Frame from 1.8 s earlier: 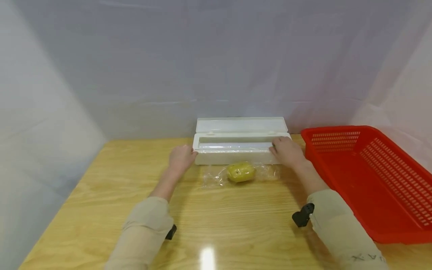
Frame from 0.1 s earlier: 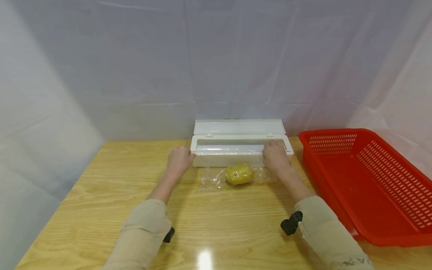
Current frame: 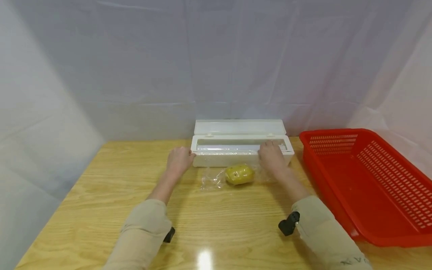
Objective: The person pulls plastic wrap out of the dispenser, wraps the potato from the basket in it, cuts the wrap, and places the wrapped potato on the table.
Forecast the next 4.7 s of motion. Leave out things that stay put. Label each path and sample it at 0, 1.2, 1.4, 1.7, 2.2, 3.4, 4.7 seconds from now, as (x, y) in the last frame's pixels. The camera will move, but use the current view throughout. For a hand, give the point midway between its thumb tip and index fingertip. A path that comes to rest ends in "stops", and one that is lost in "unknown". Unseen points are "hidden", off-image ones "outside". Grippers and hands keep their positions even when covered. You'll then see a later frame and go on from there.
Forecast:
right hand: (256, 154) (233, 155) (231, 155) (226, 155) (220, 153) (214, 150) (212, 149)

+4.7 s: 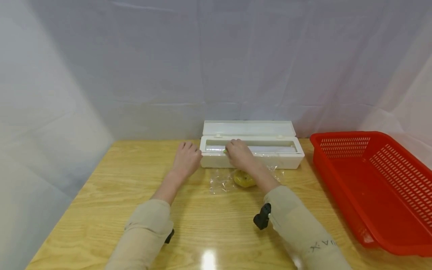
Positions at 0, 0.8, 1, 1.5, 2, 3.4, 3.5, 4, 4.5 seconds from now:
right hand: (221, 150) (216, 151) (211, 152) (205, 151) stops

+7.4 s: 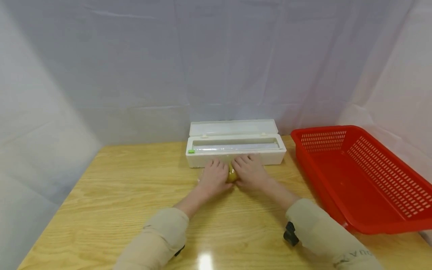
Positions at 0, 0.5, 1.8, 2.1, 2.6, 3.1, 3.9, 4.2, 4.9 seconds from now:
yellow potato: (232, 174) (233, 174) (236, 178) (236, 180) (236, 182) (238, 182) (235, 180) stops
left hand: (223, 175) (223, 175) (226, 179) stops
right hand: (228, 170) (229, 172) (233, 177) (232, 179) (233, 180) (234, 181) (231, 180) stops

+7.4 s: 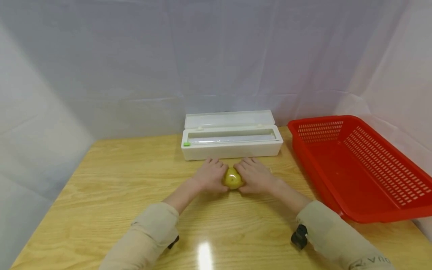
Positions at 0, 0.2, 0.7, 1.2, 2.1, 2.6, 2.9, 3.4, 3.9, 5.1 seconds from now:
yellow potato: (233, 178) (232, 178) (233, 181) (231, 180) (233, 180) (238, 179) (241, 178) (245, 176) (247, 177) (238, 182)
clear plastic wrap sheet: (233, 178) (232, 178) (233, 180) (231, 179) (233, 180) (240, 181) (243, 181) (246, 182) (248, 182) (238, 185)
left hand: (222, 177) (223, 177) (222, 180) (222, 178) (222, 177) (223, 172) (228, 179) (233, 178) (236, 175) (226, 179)
right hand: (231, 176) (230, 175) (230, 178) (229, 178) (230, 177) (234, 174) (241, 176) (244, 171) (245, 173) (235, 180)

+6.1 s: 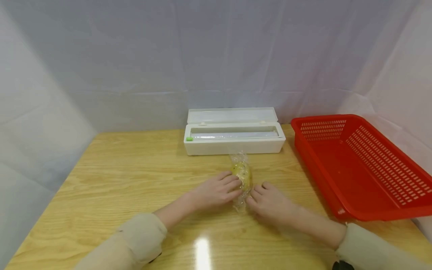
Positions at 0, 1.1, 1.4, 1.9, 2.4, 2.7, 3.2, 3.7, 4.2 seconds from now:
left hand: (233, 193) (239, 191) (237, 188) (236, 189) (237, 189) (238, 186) (231, 181) (234, 176) (233, 172)
right hand: (244, 201) (245, 192) (239, 197) (239, 188) (241, 189) (241, 183) (240, 177) (242, 174) (240, 171)

